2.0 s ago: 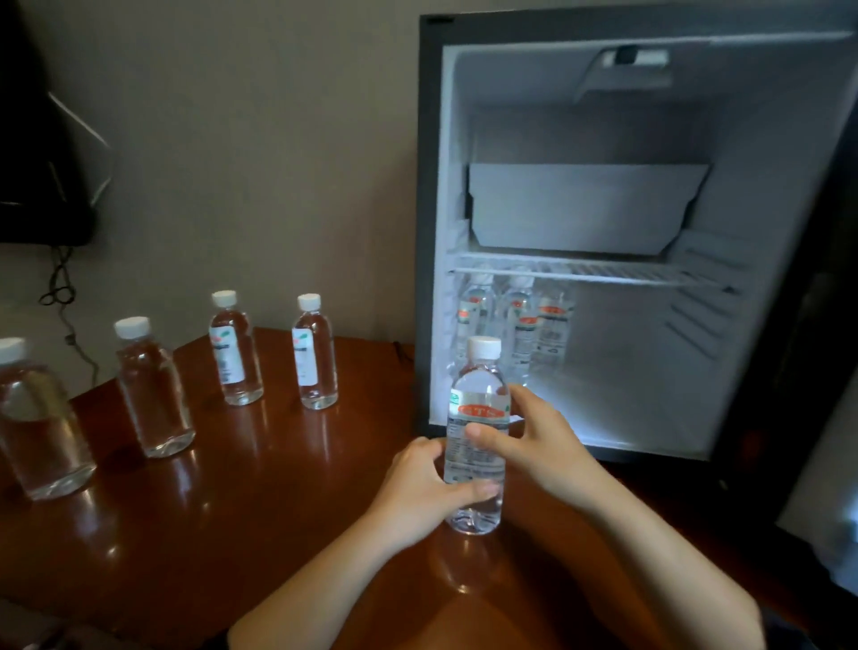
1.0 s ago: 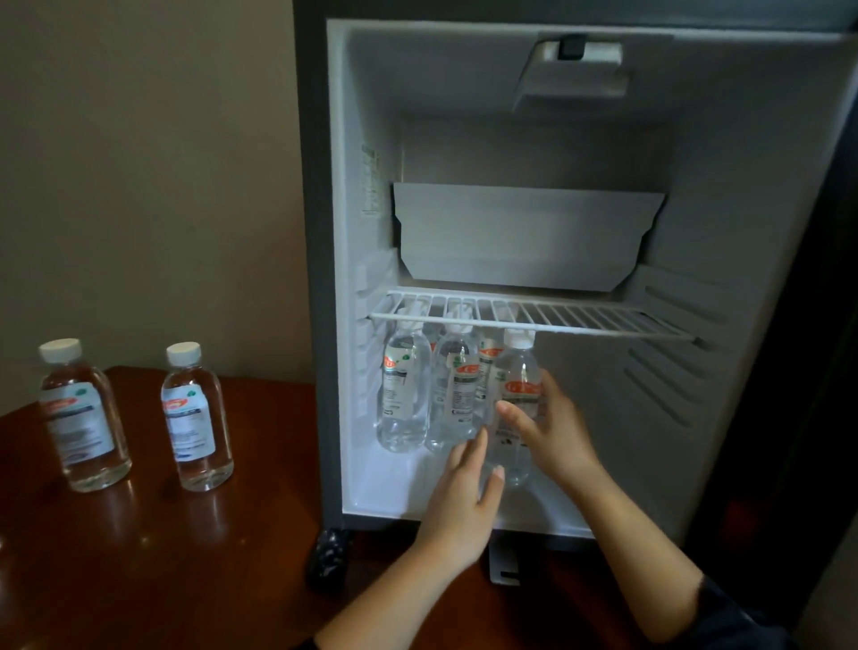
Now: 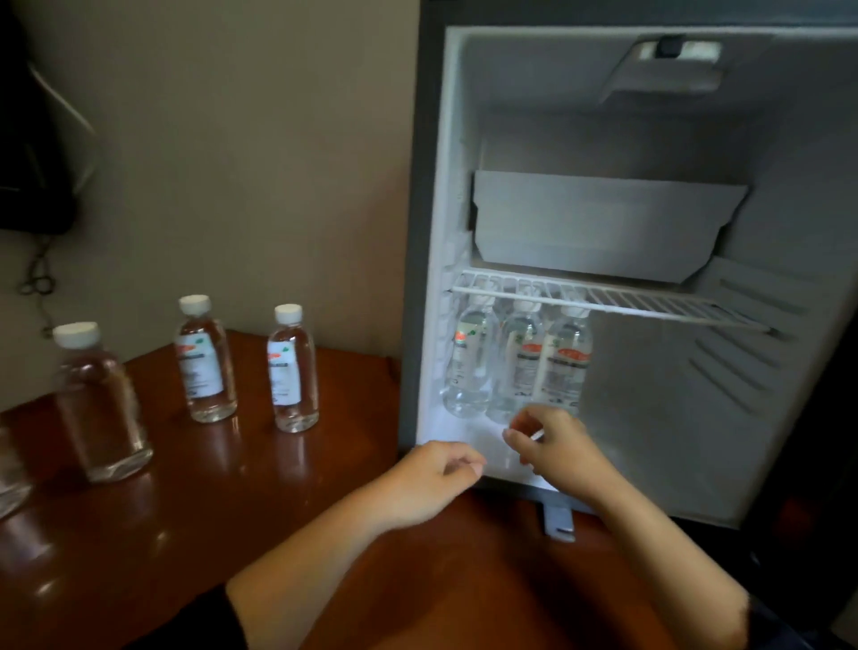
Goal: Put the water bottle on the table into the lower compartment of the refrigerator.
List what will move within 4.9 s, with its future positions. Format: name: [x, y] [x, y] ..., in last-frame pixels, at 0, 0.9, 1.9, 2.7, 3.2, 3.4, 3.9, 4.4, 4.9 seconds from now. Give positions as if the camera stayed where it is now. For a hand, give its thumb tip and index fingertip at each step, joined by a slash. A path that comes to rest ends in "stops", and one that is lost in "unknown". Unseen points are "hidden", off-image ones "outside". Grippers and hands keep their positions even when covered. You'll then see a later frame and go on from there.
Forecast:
clear water bottle with white cap: [292, 370] [292, 370] [281, 386] [307, 526] [527, 465] [587, 439] [627, 404] [616, 366] [609, 354]
left hand: [484, 463]/[492, 466] [219, 440]/[230, 427] [298, 421]/[290, 398] [323, 593]/[330, 535] [522, 524]/[527, 484] [570, 487]/[580, 451] [618, 464]/[591, 409] [616, 440]/[593, 384] [617, 414]/[604, 377]
right hand: [504, 434]/[512, 443] [280, 374]/[312, 341] [256, 372]/[277, 347] [288, 524]/[309, 453] [510, 451]/[527, 402] [564, 424]/[590, 389] [606, 390]/[632, 359] [598, 356]/[616, 335] [588, 345]/[607, 323]

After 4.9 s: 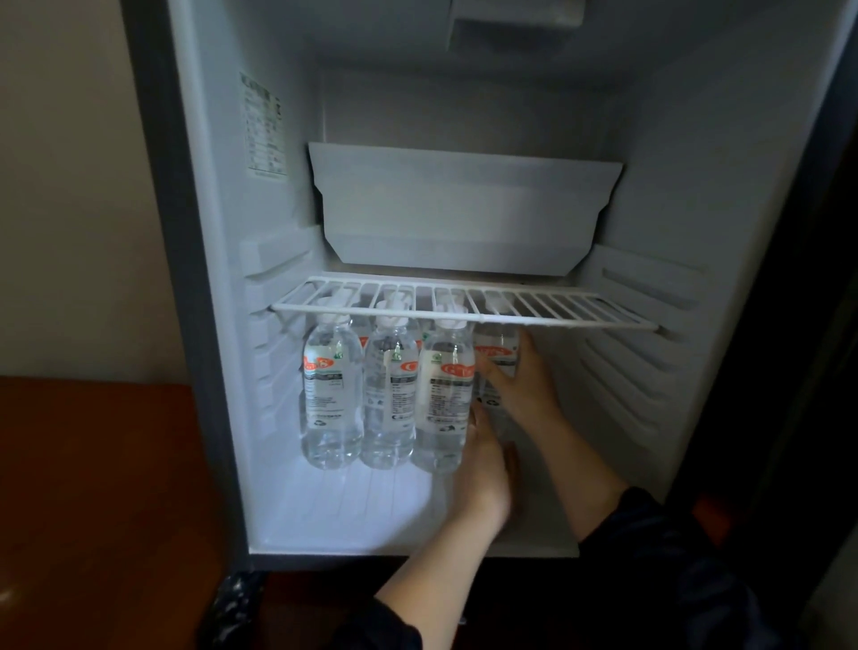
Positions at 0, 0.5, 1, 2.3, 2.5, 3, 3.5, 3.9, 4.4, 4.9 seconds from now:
clear water bottle with white cap: outside outside outside outside outside outside outside outside outside [499, 487]
left hand: [512, 434]/[495, 391] [501, 480]/[506, 470] outside outside outside outside outside outside outside [476, 561]/[474, 492]
right hand: [475, 356]/[494, 327] [482, 404]/[483, 408] [267, 565]/[264, 565] outside outside unknown

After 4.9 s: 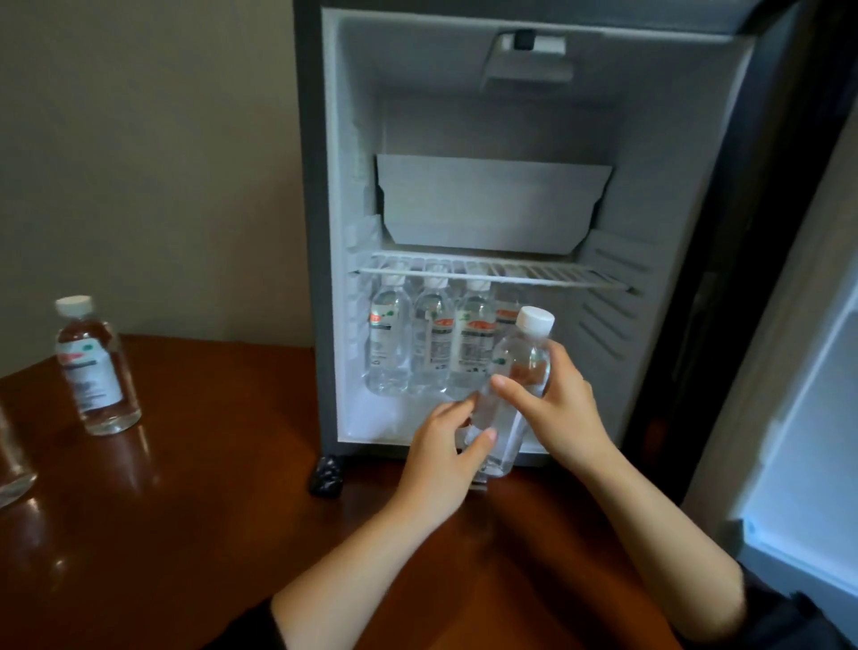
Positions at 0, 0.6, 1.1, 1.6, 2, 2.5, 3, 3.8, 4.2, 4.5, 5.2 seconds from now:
clear water bottle with white cap: [511, 393] [521, 360] [517, 342] stops
clear water bottle with white cap: [9, 456] [9, 456] [9, 456] [9, 456] [9, 456] [9, 456] [9, 456] outside [18, 513] [174, 509] [508, 383]
left hand: [495, 427]/[494, 390] [508, 398]/[495, 363] [505, 391]/[499, 351] [500, 398]/[495, 371] [407, 425]/[417, 415] [112, 479]/[131, 470] outside outside [43, 551]/[19, 468] [191, 553]/[194, 483] [524, 417]/[495, 377]
right hand: [489, 379]/[513, 342] [495, 345]/[521, 324] [495, 326]/[522, 306] [516, 347]/[543, 329] [431, 390]/[431, 395] [145, 440]/[145, 440] outside outside outside [120, 511]/[157, 448] [481, 376]/[504, 334]

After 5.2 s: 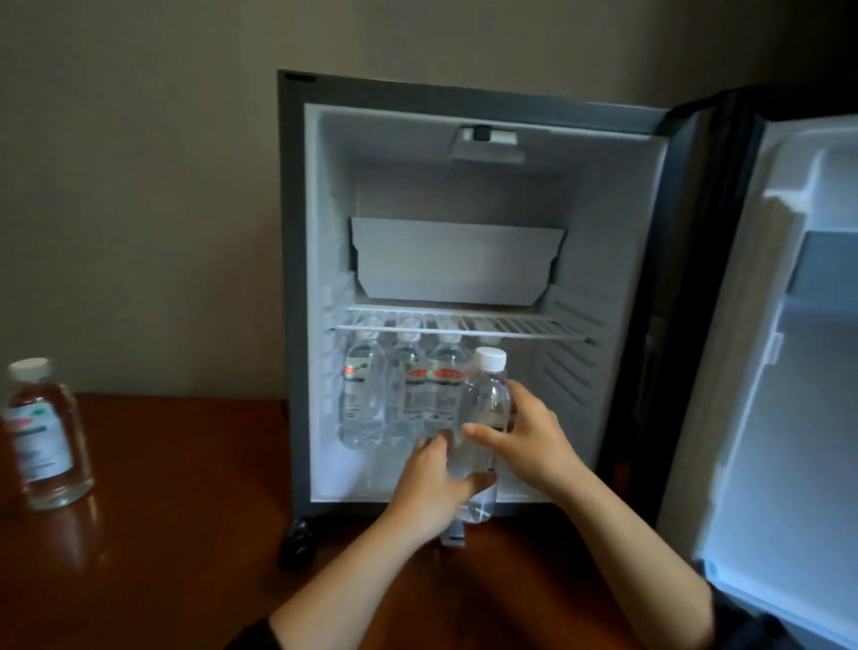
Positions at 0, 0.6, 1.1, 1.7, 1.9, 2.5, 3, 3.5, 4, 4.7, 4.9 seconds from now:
clear water bottle with white cap: [481, 434] [530, 411] [525, 381] stops
clear water bottle with white cap: [47, 434] [47, 434] [47, 434] [47, 434] [47, 434] [47, 434] [47, 434] [47, 434] [45, 432] [1, 544] outside
left hand: [498, 467]/[469, 428] [531, 469]/[512, 427] [538, 436]/[513, 407] [515, 402]/[518, 405] [513, 421]/[524, 423] [329, 493]/[339, 499] [72, 548]/[85, 545] [38, 473]/outside [81, 458]/[56, 442] [69, 584]/[52, 535] outside/[75, 588]
right hand: [455, 429]/[476, 386] [515, 401]/[542, 376] [515, 376]/[521, 384] [518, 385]/[515, 393] [517, 396]/[510, 407] [354, 480]/[353, 478] [98, 491]/[113, 475] [18, 402]/[57, 366] [4, 396]/[23, 385] outside/[17, 479] outside/[15, 523]

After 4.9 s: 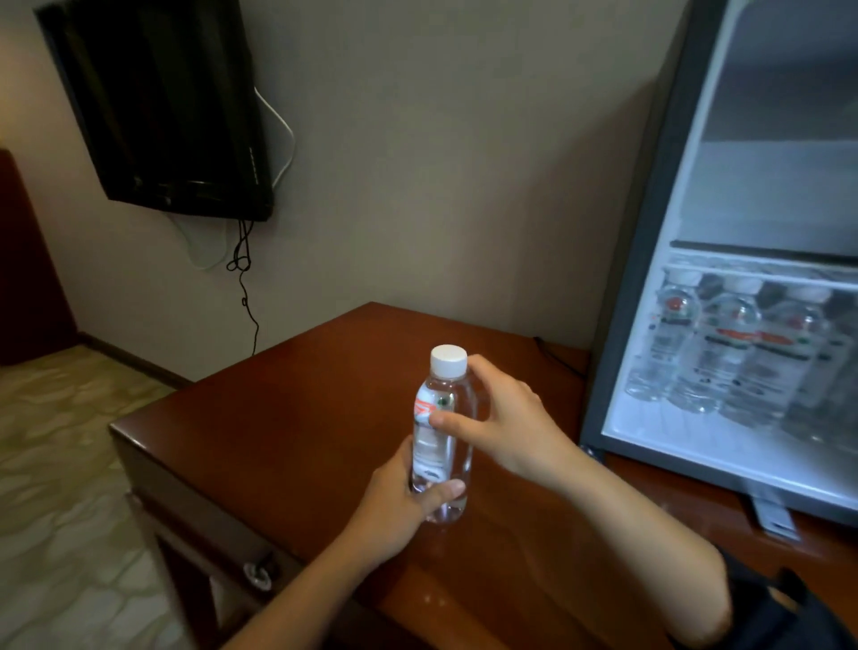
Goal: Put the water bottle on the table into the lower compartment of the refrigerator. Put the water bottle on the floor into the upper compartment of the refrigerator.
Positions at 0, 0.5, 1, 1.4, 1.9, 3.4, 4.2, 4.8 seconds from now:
clear water bottle with white cap: [444, 434] [610, 462] outside outside outside outside stops
left hand: [464, 482]/[451, 438] [615, 522]/[585, 460] outside/[842, 420] outside outside [508, 552]/[504, 539] outside outside
right hand: [423, 413]/[440, 379] [609, 439]/[608, 390] outside outside outside [563, 521]/[559, 516] outside outside

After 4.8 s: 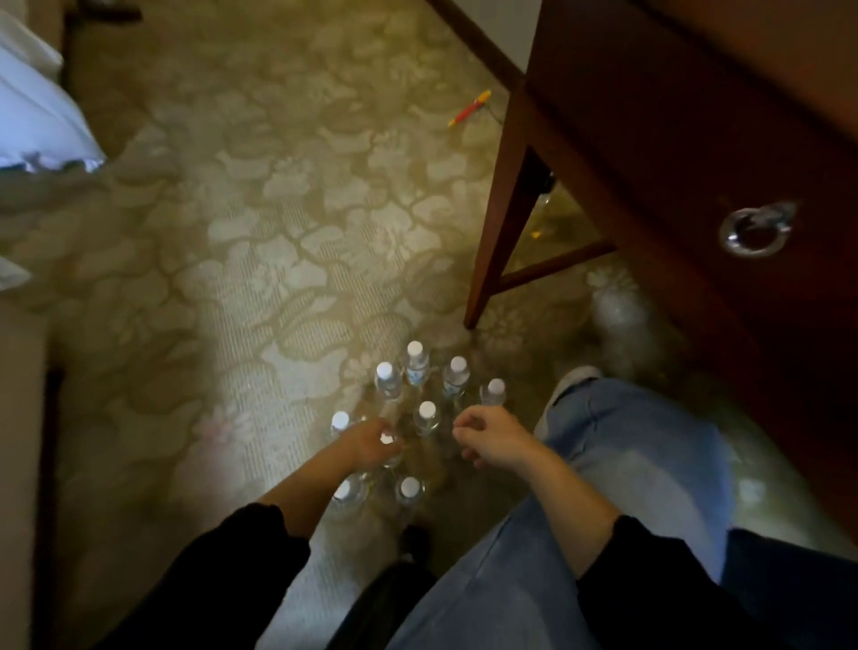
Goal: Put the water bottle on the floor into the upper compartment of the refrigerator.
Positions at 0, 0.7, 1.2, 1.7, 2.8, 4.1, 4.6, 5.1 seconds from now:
clear water bottle with white cap: [390, 449] [392, 443] [385, 417] [411, 343] hidden hidden hidden hidden
left hand: [403, 440]/[400, 435] [397, 447]/[390, 423] [388, 414]/[385, 403] [420, 312]/[425, 301] unknown
right hand: [455, 430]/[451, 431] [422, 399]/[420, 399] [427, 395]/[425, 397] [416, 357]/[417, 299] unknown

